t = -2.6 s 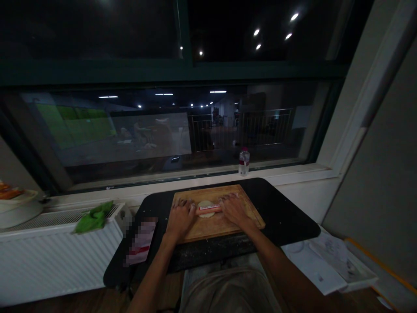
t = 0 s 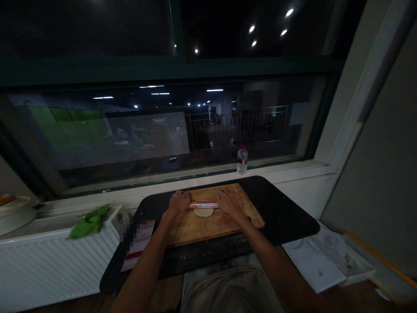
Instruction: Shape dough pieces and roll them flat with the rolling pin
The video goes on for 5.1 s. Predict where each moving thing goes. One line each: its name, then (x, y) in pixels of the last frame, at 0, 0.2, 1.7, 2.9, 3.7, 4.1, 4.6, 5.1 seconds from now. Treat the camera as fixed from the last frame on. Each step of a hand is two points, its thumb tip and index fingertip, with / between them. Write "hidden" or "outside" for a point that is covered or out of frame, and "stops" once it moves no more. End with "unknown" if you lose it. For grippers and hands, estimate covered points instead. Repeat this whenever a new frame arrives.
wooden rolling pin with red and white label: (204, 205) (205, 207) (205, 207) (207, 208) (209, 211) (209, 212) (207, 208) (205, 208)
left hand: (188, 199)/(190, 198) (188, 200)/(190, 198) (188, 203)/(190, 199) (189, 211)/(191, 207) (189, 212)/(192, 206) (189, 210)/(192, 206) (189, 203)/(190, 200) (188, 198)/(190, 191)
right hand: (218, 195)/(218, 195) (219, 198)/(219, 200) (217, 197)/(218, 199) (217, 195)/(214, 192) (222, 201)/(222, 201) (223, 203)/(222, 203) (220, 197)/(221, 198) (219, 200)/(220, 202)

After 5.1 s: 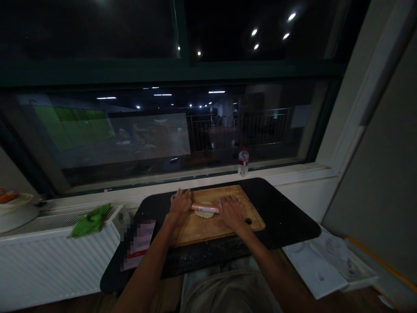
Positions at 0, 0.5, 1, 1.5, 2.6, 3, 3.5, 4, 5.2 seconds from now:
left hand: (188, 199)/(191, 192) (192, 193)/(194, 185) (192, 194)/(197, 189) (191, 203)/(195, 193) (191, 210)/(189, 207) (189, 210)/(189, 208) (197, 215)/(194, 204) (199, 214)/(195, 205) (201, 213)/(194, 207)
right hand: (219, 201)/(220, 203) (219, 204)/(219, 204) (216, 208)/(217, 204) (217, 204)/(218, 205) (218, 196)/(218, 198) (218, 196)/(216, 196) (211, 212)/(211, 196) (209, 216)/(212, 197) (206, 217)/(208, 202)

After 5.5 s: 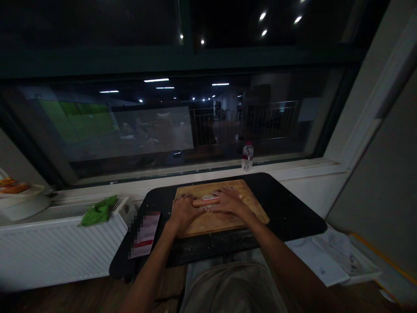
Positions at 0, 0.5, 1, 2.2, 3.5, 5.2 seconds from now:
left hand: (206, 207)/(198, 202) (203, 209)/(199, 199) (203, 206)/(199, 200) (204, 209)/(199, 199) (197, 199)/(199, 196) (196, 190)/(198, 185)

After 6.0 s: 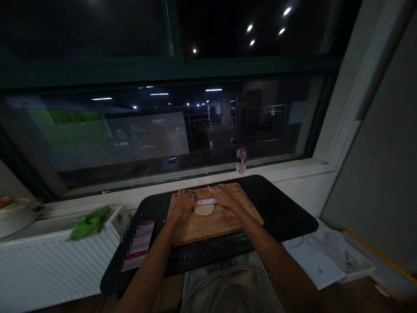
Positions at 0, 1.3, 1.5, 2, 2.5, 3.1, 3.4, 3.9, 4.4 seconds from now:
right hand: (211, 192)/(207, 189) (213, 192)/(212, 195) (213, 191)/(214, 191) (210, 195)/(213, 192) (212, 203)/(215, 199) (208, 208)/(212, 197) (207, 206)/(212, 194) (207, 198)/(210, 185) (220, 190)/(219, 189)

